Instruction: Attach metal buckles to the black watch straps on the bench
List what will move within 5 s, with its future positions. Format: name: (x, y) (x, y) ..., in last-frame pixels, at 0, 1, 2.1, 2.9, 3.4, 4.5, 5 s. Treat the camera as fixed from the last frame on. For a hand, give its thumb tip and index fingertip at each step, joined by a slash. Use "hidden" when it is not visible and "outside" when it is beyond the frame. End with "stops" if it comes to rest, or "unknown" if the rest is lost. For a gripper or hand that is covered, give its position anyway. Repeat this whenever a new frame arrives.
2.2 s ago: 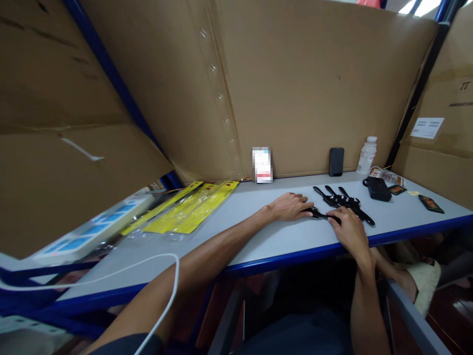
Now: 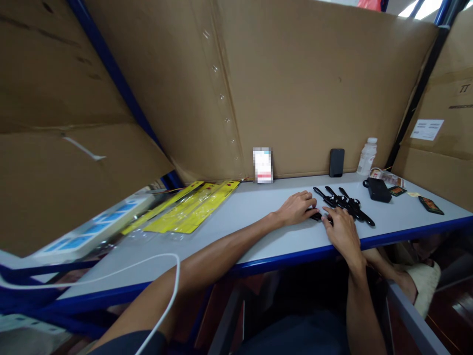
black watch: (316, 215) (318, 213) (317, 214) (317, 214) (317, 213) (297, 214) (286, 215)
left hand: (318, 212)/(314, 209) (314, 210)/(320, 210) (314, 210)/(316, 212) (314, 210)/(316, 212) (312, 210)/(318, 209) (308, 207)/(312, 206) (290, 208)/(293, 209)
right hand: (325, 217)/(323, 208) (325, 218)/(321, 212) (321, 221)/(321, 216) (323, 222)/(323, 220) (324, 221)/(322, 219) (336, 213)/(337, 203) (341, 217)/(334, 212)

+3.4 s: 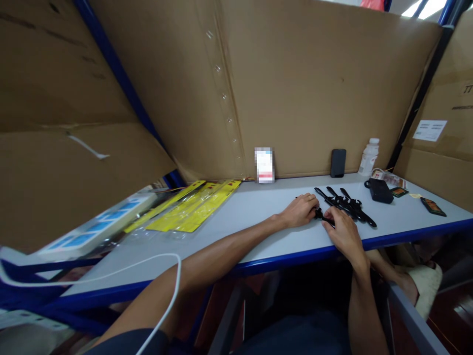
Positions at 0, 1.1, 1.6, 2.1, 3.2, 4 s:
black watch: (319, 213) (299, 214) (287, 215) (253, 219) (312, 209) (328, 204)
black watch: (331, 201) (331, 201) (332, 204) (320, 208) (324, 209) (336, 204)
left hand: (313, 210)/(319, 209) (309, 207)/(313, 207) (291, 208)/(294, 209) (276, 208)/(277, 206) (317, 217)/(320, 203) (336, 213)/(332, 203)
right hand: (325, 222)/(323, 219) (337, 213)/(338, 203) (342, 217)/(335, 212) (331, 223)/(323, 218) (363, 213)/(366, 211) (358, 209)/(361, 215)

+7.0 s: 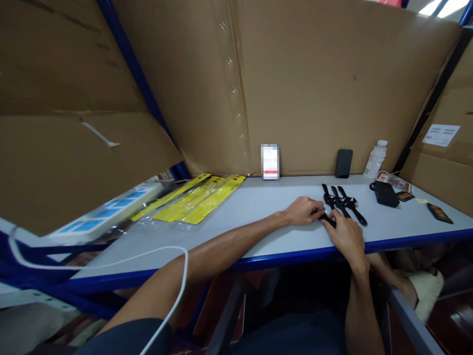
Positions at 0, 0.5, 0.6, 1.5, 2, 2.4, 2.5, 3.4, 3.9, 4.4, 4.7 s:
left hand: (323, 213)/(320, 215) (322, 209)/(321, 209) (323, 210)/(321, 209) (312, 212)/(319, 210) (313, 210)/(313, 213) (316, 208)/(314, 213) (318, 209)/(313, 213) (317, 209)/(318, 211) (318, 210)/(319, 211) (317, 206)/(318, 208) (314, 211)/(317, 211)

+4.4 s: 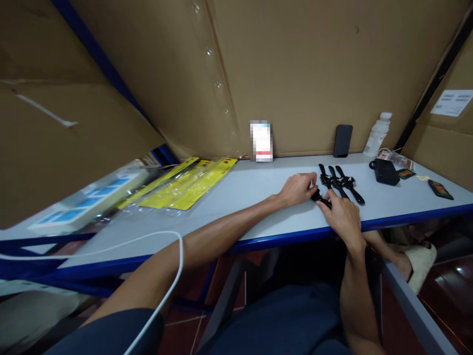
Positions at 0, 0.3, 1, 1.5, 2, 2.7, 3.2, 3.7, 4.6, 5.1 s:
black watch: (316, 195) (315, 194) (317, 194) (318, 195) (317, 194) (318, 195) (318, 194) (312, 187) (336, 169) (367, 183)
left hand: (314, 187)/(315, 189) (311, 192)/(313, 193) (316, 190)/(312, 194) (312, 191)/(317, 193) (312, 193)/(319, 192) (315, 190)/(315, 192) (316, 190)/(319, 189) (304, 177)/(310, 174) (309, 187)/(312, 188) (328, 192)/(327, 174)
right hand: (320, 202)/(325, 200) (320, 202)/(325, 201) (321, 202)/(326, 200) (321, 202)/(327, 201) (321, 202)/(326, 201) (322, 201)/(327, 201) (322, 201)/(327, 201) (322, 196)/(323, 191) (342, 181)/(346, 181) (372, 190)/(375, 190)

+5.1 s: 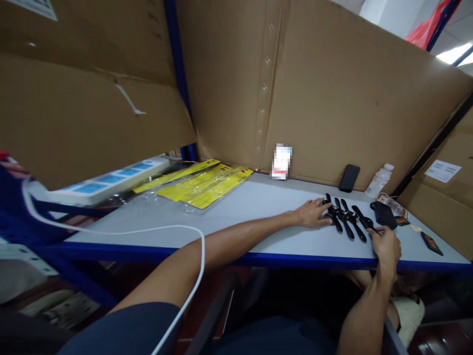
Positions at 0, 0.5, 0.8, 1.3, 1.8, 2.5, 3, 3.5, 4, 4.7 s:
black watch: (333, 212) (332, 210) (332, 211) (332, 211) (328, 218) (326, 224) (331, 224) (329, 221) (329, 225) (328, 221)
left hand: (332, 223)/(332, 205) (326, 216)/(329, 203) (326, 216)/(330, 204) (325, 221)/(325, 219) (322, 214)/(329, 209) (327, 219)/(325, 218) (329, 217)/(323, 219) (324, 219)/(330, 217) stops
right hand: (371, 230)/(373, 230) (338, 220)/(335, 215) (334, 225)/(332, 219) (336, 229)/(331, 222) (336, 229)/(334, 226) (328, 229)/(330, 233) stops

